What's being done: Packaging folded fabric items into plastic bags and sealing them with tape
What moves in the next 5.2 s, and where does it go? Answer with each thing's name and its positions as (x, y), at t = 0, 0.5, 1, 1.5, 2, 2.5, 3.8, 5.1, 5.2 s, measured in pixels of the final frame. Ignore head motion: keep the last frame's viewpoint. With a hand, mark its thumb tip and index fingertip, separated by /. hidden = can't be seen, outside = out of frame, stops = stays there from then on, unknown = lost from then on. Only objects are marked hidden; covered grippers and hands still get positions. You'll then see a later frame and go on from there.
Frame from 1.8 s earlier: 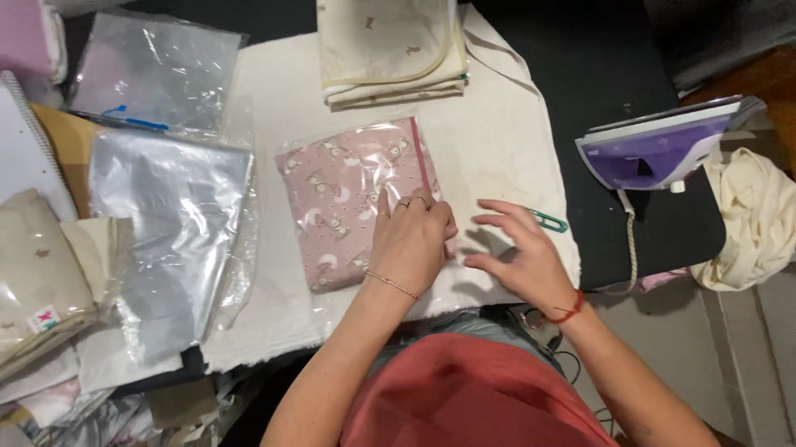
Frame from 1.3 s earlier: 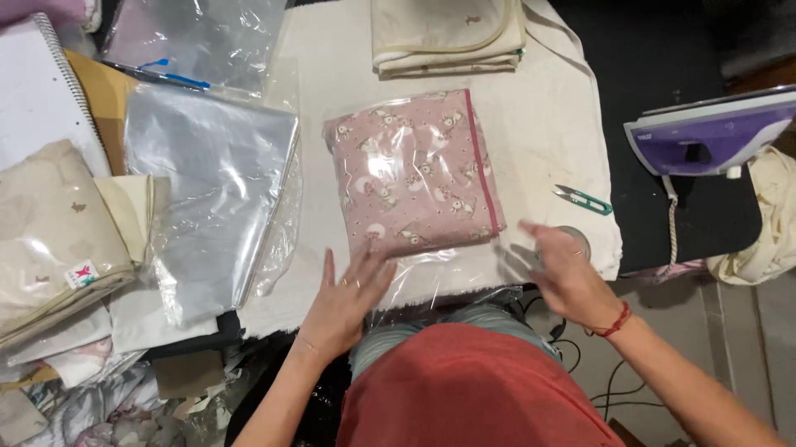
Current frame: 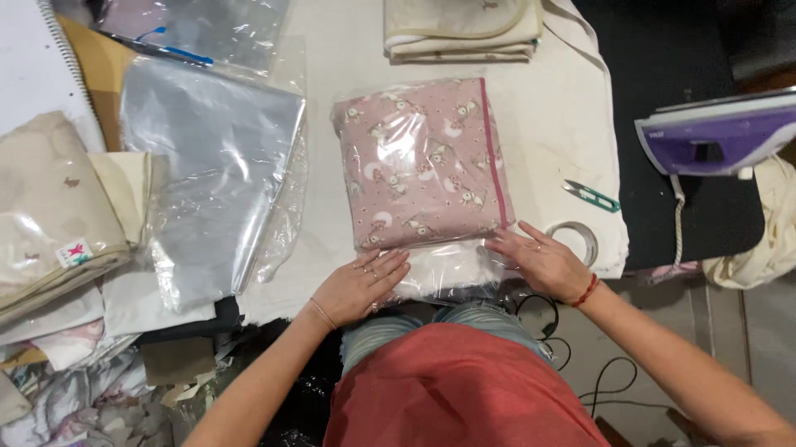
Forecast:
pink patterned blanket in clear bag: (423, 166) (420, 163) (418, 157) (415, 154) (410, 150) (413, 152) (422, 178) (97, 185) outside
left hand: (394, 292)/(408, 267) (361, 247)/(370, 252) (349, 187)/(350, 208) (340, 177)/(343, 205) (342, 175)/(345, 201) (340, 174)/(344, 200) (337, 212)/(341, 190) outside outside
right hand: (511, 261)/(491, 242) (509, 247)/(529, 200) (520, 178)/(553, 140) (525, 137)/(534, 103) (444, 171)/(447, 163) (432, 187)/(436, 175) (500, 201)/(476, 152) (155, 150)/(175, 115) (23, 161)/(68, 116)

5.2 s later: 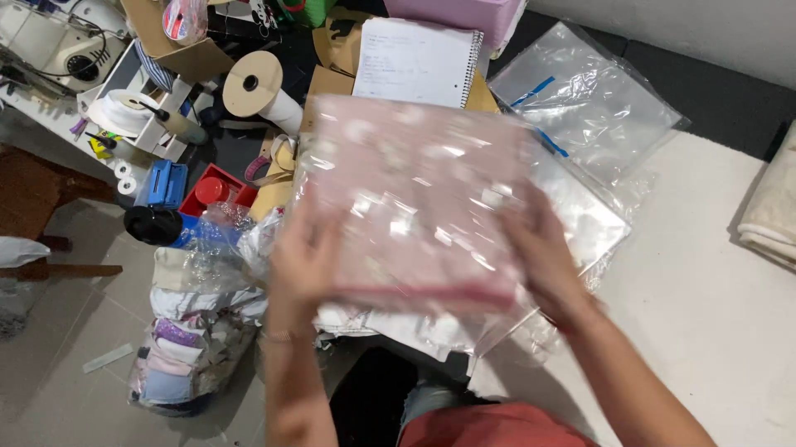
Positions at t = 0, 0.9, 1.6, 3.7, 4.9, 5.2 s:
pink patterned blanket in clear bag: (417, 205) (355, 193) stops
clear plastic bag: hidden (535, 237) (538, 246) (641, 446) (723, 379) (725, 365)
clear plastic bag: hidden hidden hidden (481, 294) (364, 439) (345, 315)
left hand: (343, 216)/(312, 178) (493, 339)/(459, 287) (473, 315)/(474, 289) (508, 319)/(490, 304) (501, 368)/(492, 378) (462, 339)/(416, 323)
right hand: (498, 210)/(518, 179) (589, 304)/(591, 281) (523, 342)/(526, 314) outside outside outside

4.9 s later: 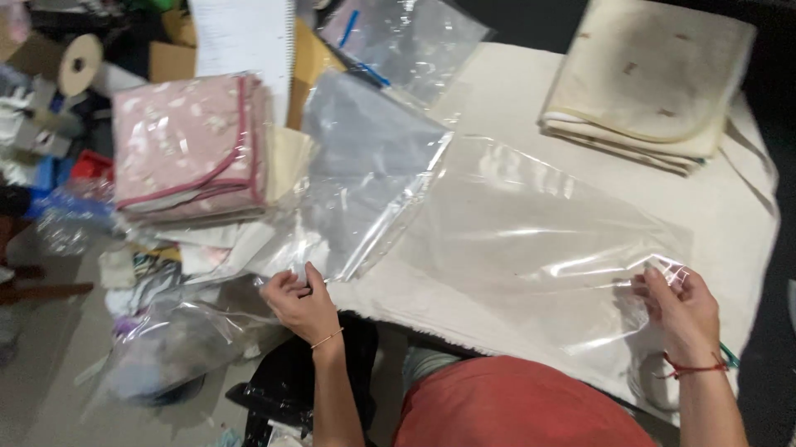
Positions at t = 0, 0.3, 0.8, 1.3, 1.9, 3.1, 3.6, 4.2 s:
folded cream animal-print blanket: (647, 81) (647, 81) (647, 81) (647, 81) (647, 81) (723, 98) outside (714, 334)
clear plastic bag: (535, 255) (534, 241) (503, 241) (540, 263) (540, 259) (534, 232) (577, 146) (495, 211)
clear plastic bag: (193, 341) (202, 256) (311, 226) (331, 213) stops
left hand: (302, 265)/(289, 273) (301, 257)/(257, 250) (371, 197)/(372, 180) (312, 230)/(303, 224) (432, 199)/(435, 198) (588, 276)/(595, 268) (614, 89)/(577, 76) (560, 259)/(554, 255)
right hand: (656, 270)/(660, 260) (626, 265)/(634, 252) (597, 260)/(605, 250) (639, 323)/(635, 318) (634, 295)/(643, 299) (785, 129)/(788, 102) outside outside

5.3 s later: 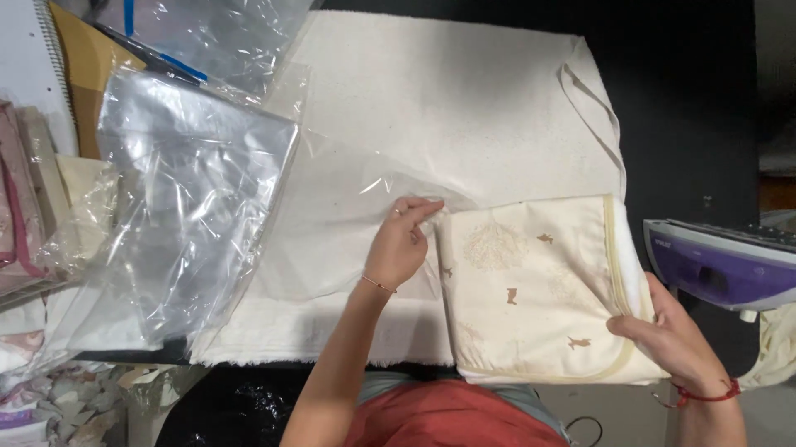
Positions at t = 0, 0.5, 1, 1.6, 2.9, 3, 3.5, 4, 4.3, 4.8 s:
folded cream animal-print blanket: (545, 288) (512, 298) (502, 288) (484, 315) (468, 277) (468, 276) (432, 286) (453, 296) (432, 287) (429, 390)
clear plastic bag: (361, 223) (372, 215) (353, 216) (349, 191) (362, 192) (365, 188) (399, 185) (427, 232) (419, 243) (425, 368)
left hand: (414, 237)/(443, 207) (400, 272)/(441, 223) (393, 266)/(416, 213) (392, 276)/(423, 218) (380, 288)/(377, 277) (366, 294)/(356, 285) (340, 267)/(336, 260) (374, 354)/(372, 356) (346, 334)/(337, 329) (265, 415)/(234, 430)
right hand: (614, 327)/(612, 282) (578, 345)/(581, 280) (523, 275)/(516, 223) (467, 324)/(445, 234) (466, 193)/(478, 181) (474, 192)/(476, 183) (486, 217)/(479, 213) (527, 310)/(527, 317) (520, 303)/(512, 317) (581, 382)/(607, 428)

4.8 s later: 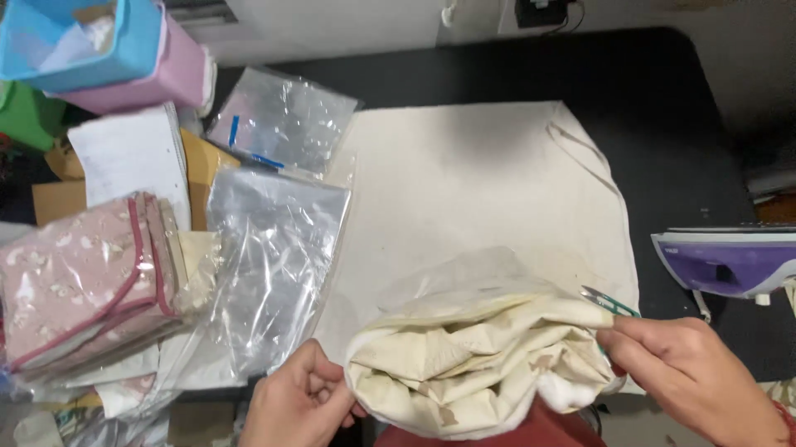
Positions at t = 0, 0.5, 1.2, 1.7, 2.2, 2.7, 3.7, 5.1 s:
folded cream animal-print blanket: (479, 363) (456, 280) (466, 249) (467, 245) (470, 247) (466, 233) (471, 248) (428, 238)
clear plastic bag: (473, 329) (474, 291) (477, 268) (482, 261) (485, 257) (474, 233) (491, 246) (441, 246)
left hand: (358, 372)/(338, 382) (256, 271)/(257, 279) (451, 389)/(438, 384) (495, 341)/(488, 340) (534, 334)/(548, 342) (520, 297)/(522, 287) (448, 189)/(427, 182) (476, 321)/(470, 304)
right hand: (598, 331)/(628, 368) (661, 209)/(692, 269) (592, 319)/(585, 335) (552, 390)/(550, 395) (517, 325)/(500, 289) (439, 227)/(456, 182) (537, 282)/(538, 274) (544, 281)/(546, 264)

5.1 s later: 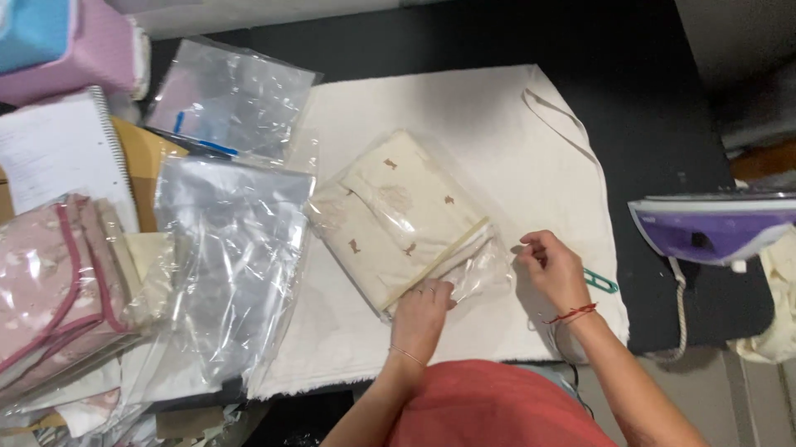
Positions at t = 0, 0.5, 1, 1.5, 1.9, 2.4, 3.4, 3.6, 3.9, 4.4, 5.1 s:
folded cream animal-print blanket: (400, 223) (411, 229) (410, 224) (406, 219) (410, 219) (413, 216) (408, 203) stops
clear plastic bag: (413, 233) (419, 239) (416, 233) (416, 227) (420, 230) (424, 228) (419, 225) (417, 229) (416, 219) (417, 208) (410, 204)
left hand: (455, 307)/(447, 292) (499, 291)/(485, 290) (378, 229)/(367, 207) (381, 231)/(354, 202) (391, 235)/(366, 200) (384, 220)/(341, 178) (407, 379)/(424, 329) (379, 338)/(409, 316) (396, 314)/(407, 307) (359, 277)/(363, 276) (341, 248)/(347, 261)
right hand: (521, 261)/(522, 243) (456, 308)/(446, 295) (417, 257)/(410, 239) (372, 229)/(358, 200) (410, 241)/(422, 192) (433, 278)/(407, 245) (522, 298)/(514, 287) (511, 278)/(491, 262) (514, 281)/(488, 257) (513, 210)/(507, 213) (493, 200)/(489, 207)

